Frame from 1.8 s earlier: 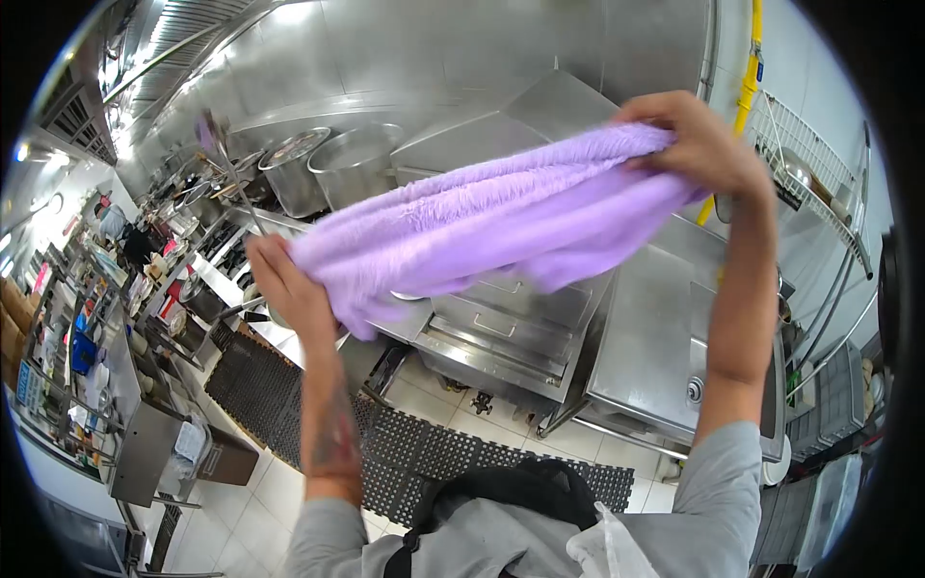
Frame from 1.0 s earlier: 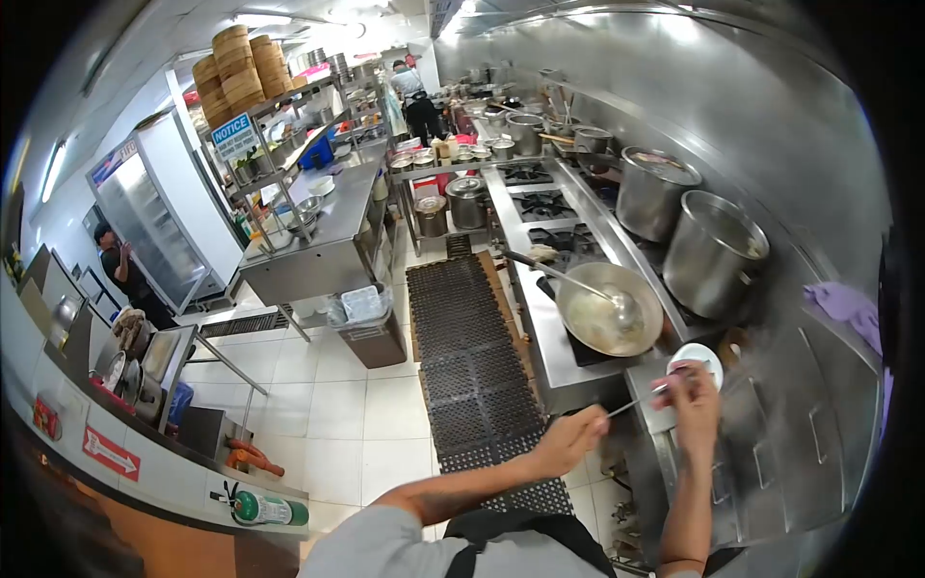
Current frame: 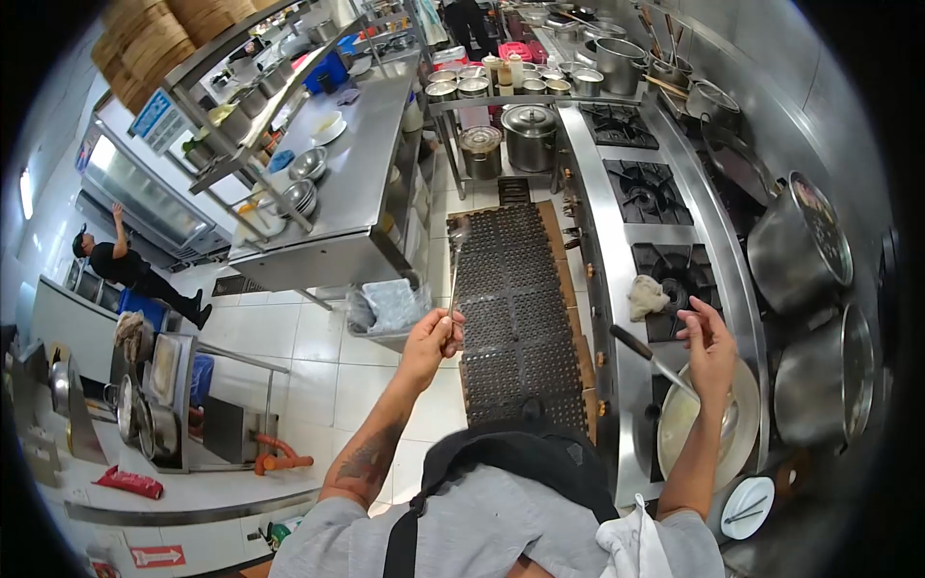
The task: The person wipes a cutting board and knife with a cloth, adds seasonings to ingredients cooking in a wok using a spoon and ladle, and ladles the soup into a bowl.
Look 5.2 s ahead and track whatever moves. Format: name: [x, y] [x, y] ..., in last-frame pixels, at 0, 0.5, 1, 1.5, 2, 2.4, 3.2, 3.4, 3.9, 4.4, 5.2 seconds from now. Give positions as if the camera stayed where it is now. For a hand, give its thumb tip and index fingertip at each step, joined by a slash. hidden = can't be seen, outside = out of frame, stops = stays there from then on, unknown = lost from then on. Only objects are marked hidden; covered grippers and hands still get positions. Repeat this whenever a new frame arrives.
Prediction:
small metal spoon: [455, 267] [511, 192] [529, 76] hidden hidden hidden hidden hidden hidden hidden hidden
beige rag: [646, 296] [646, 296] [646, 296] [646, 296] [648, 300] [651, 297] [615, 290] [630, 277] [619, 267] [596, 456] [589, 514]
long metal ladle: [676, 380] [676, 380] [676, 380] [676, 380] [676, 380] [681, 422] [673, 515] [683, 515] [692, 507] [681, 526] [685, 530]
left hand: [447, 315]/[460, 317] [511, 207]/[514, 212] [529, 79]/[536, 84] [547, 210]/[546, 217] [639, 286]/[652, 285] [657, 280]/[670, 283] [649, 258]/[649, 282] [636, 243]/[660, 266] [630, 272]/[622, 261] [620, 450]/[619, 463] [608, 512]/[603, 519]
right hand: [692, 318]/[692, 299] [659, 194]/[659, 186] [592, 193]/[594, 200] [567, 245]/[566, 253] [647, 373]/[636, 363] [669, 407]/[668, 408] [641, 523]/[639, 525] [645, 530]/[645, 531] [658, 526]/[657, 527] [642, 545]/[641, 544] [641, 552]/[642, 552]

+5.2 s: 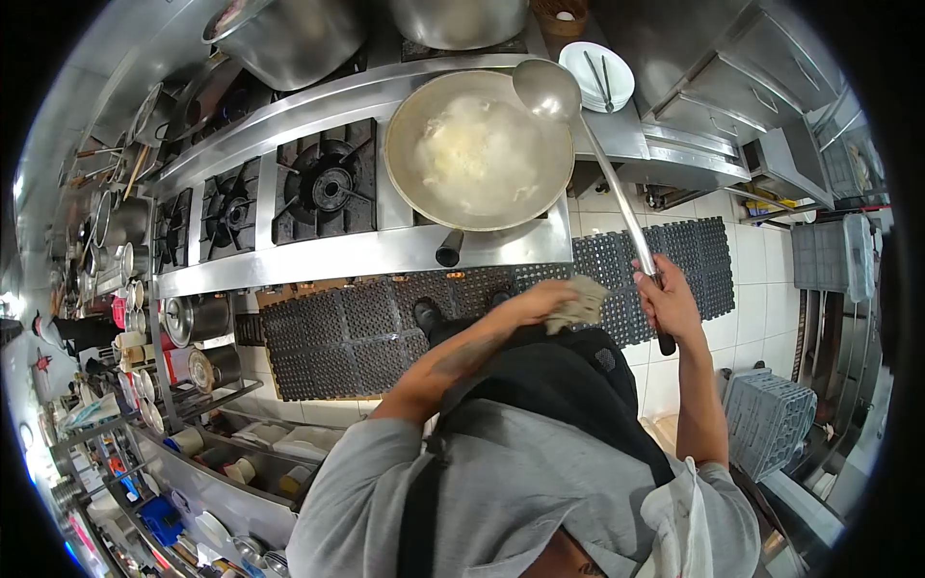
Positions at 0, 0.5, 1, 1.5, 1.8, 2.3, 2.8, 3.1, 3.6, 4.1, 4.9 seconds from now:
beige rag: [577, 302] [454, 255] [449, 282] [491, 269] [465, 283] [414, 289] [411, 288] [411, 288] [396, 293] [497, 251] [444, 303]
long metal ladle: [614, 188] [597, 186] [599, 200] [611, 206] [614, 213] [594, 180] [574, 180] [582, 183] [593, 186] [623, 201] [558, 160]
metal wok: [478, 152] [478, 151] [482, 151] [484, 149] [483, 149] [483, 149] [483, 149] [483, 149] [483, 149] [483, 148] [430, 161]
left hand: [576, 293]/[584, 294] [434, 233]/[462, 225] [415, 253]/[447, 249] [461, 223]/[486, 227] [439, 259]/[464, 257] [398, 272]/[410, 266] [405, 275]/[411, 270] [405, 276]/[411, 271] [381, 275]/[405, 267] [482, 217]/[496, 220] [435, 264]/[453, 261]
right hand: [635, 276]/[635, 269] [616, 263]/[616, 258] [618, 282]/[618, 275] [622, 289]/[624, 285] [625, 299]/[625, 296] [610, 269]/[610, 263] [585, 265]/[586, 258] [593, 265]/[594, 260] [605, 269]/[605, 263] [626, 283]/[625, 278] [593, 262]/[595, 251]

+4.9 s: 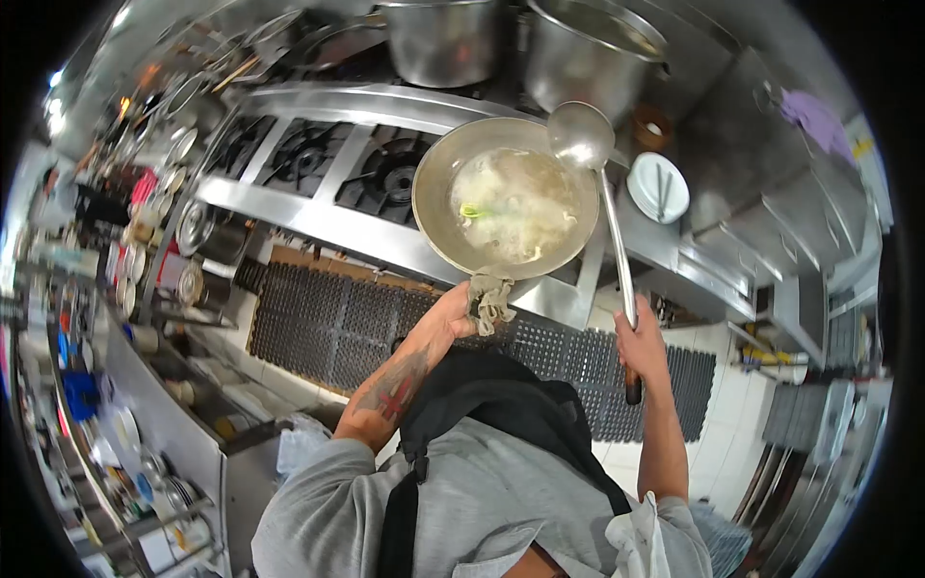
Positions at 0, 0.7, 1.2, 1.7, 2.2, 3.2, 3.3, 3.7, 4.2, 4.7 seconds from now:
beige rag: [490, 302] [234, 347] [170, 354] [131, 358] [113, 415] [122, 445] [123, 442] [116, 439] [117, 445] [126, 455]
long metal ladle: [614, 234] [251, 260] [154, 307] [100, 305] [69, 366] [89, 384] [85, 396] [88, 409] [81, 405] [73, 391]
metal wok: [504, 198] [222, 274] [162, 323] [129, 361] [114, 434] [133, 476] [135, 472] [127, 467] [127, 467] [133, 478]
left hand: [486, 274]/[501, 278] [225, 334]/[231, 331] [164, 349]/[166, 345] [124, 359]/[127, 353] [109, 415]/[110, 413] [120, 453]/[120, 449] [120, 450]/[121, 446] [113, 445]/[114, 442] [115, 450]/[115, 446] [122, 463]/[122, 458]
right hand: [616, 317]/[619, 310] [283, 282]/[287, 266] [162, 290]/[169, 297] [99, 288]/[106, 289] [66, 350]/[73, 352] [91, 363]/[88, 367] [86, 374]/[83, 382] [86, 390]/[87, 394] [76, 396]/[82, 396] [68, 380]/[74, 381]

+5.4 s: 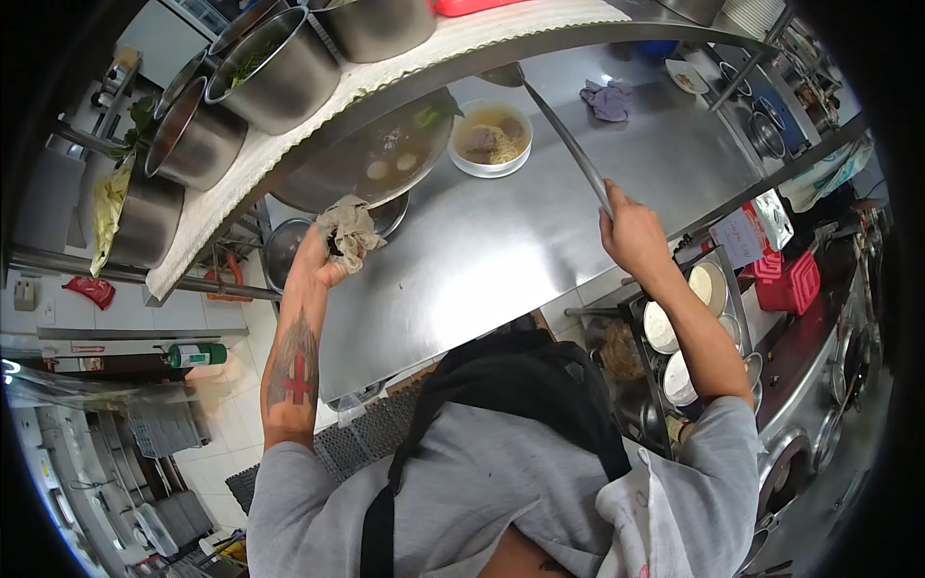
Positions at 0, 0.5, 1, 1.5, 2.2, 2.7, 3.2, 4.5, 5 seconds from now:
beige rag: [350, 231] [374, 207] [375, 204] [343, 213] [345, 223] [361, 202] [352, 208] [352, 212] [334, 217]
long metal ladle: [578, 156] [551, 136] [514, 153] [570, 141] [530, 153] [497, 146] [514, 143] [523, 136] [543, 167]
metal wok: [366, 155] [390, 142] [388, 144] [359, 152] [364, 152] [378, 140] [368, 147] [377, 146] [361, 152]
left hand: [338, 204]/[354, 205] [370, 180]/[381, 183] [371, 178]/[382, 182] [333, 188]/[347, 186] [337, 197]/[351, 197] [355, 173]/[366, 172] [344, 179]/[360, 178] [347, 189]/[360, 188] [324, 190]/[339, 188]
right hand: [606, 212]/[608, 184] [581, 159]/[582, 142] [540, 151]/[530, 176] [596, 157]/[589, 170] [569, 202]/[566, 170] [531, 178]/[532, 178] [554, 148]/[538, 169] [558, 174]/[552, 142] [574, 214]/[576, 190]

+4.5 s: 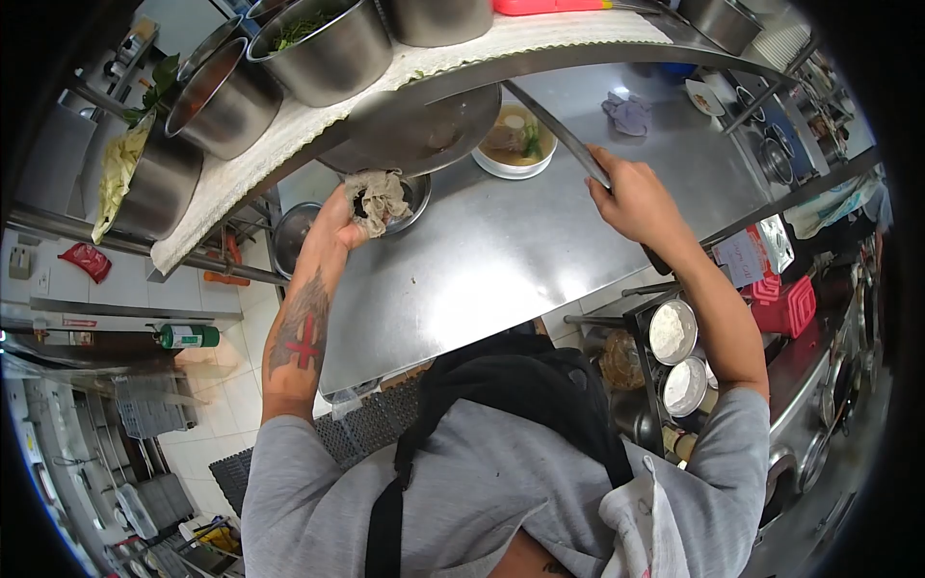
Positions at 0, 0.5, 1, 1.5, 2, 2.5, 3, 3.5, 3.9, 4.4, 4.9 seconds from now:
beige rag: [379, 199] [359, 203] [353, 212] [382, 210] [393, 203] [393, 200] [390, 211] stops
long metal ladle: [567, 142] [576, 174] [588, 180] [533, 142] [551, 167] [514, 217] [478, 194] [507, 145] [532, 142] [532, 151] [500, 180]
metal wok: [412, 134] [392, 140] [379, 147] [407, 142] [416, 140] [418, 134] [419, 141] stops
left hand: [376, 175]/[390, 175] [350, 174]/[366, 174] [348, 187]/[361, 186] [377, 182]/[391, 183] [390, 174]/[404, 177] [387, 170]/[403, 174] [387, 182]/[400, 186] stops
right hand: [597, 183]/[593, 151] [602, 222]/[605, 200] [605, 218]/[603, 218] [550, 174]/[550, 176] [584, 210]/[584, 186] [549, 258]/[542, 227] [517, 220]/[508, 228] [522, 178]/[518, 165] [562, 181]/[558, 153] [569, 196]/[567, 173] [542, 219]/[535, 188]

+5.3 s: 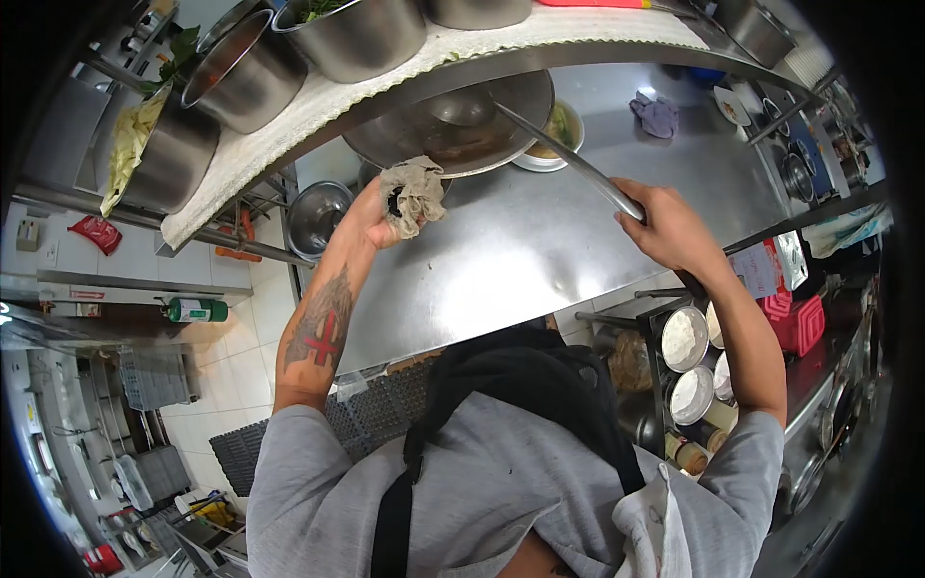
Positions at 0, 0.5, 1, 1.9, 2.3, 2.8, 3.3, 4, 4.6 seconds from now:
beige rag: [412, 195] [413, 195] [420, 199] [390, 204] [343, 239] [378, 352] [450, 477] [336, 548] [237, 514]
long metal ladle: [575, 162] [595, 164] [532, 190] [601, 156] [629, 187] [629, 174] [639, 268] [244, 497] [195, 463]
metal wok: [449, 126] [448, 127] [447, 128] [422, 133] [375, 152] [385, 211] [410, 354] [271, 498] [203, 504]
left hand: [411, 166]/[429, 171] [413, 165]/[428, 168] [421, 167]/[432, 172] [383, 173]/[400, 174] [346, 218]/[354, 215] [369, 330]/[380, 316] [434, 471]/[443, 444] [314, 533]/[318, 530] [228, 513]/[230, 507]
right hand: [624, 218]/[617, 186] [642, 221]/[636, 191] [571, 232]/[577, 243] [626, 192]/[612, 197] [649, 227]/[649, 235] [644, 228]/[650, 206] [662, 316]/[652, 310] [314, 506]/[300, 491] [217, 465]/[217, 456]

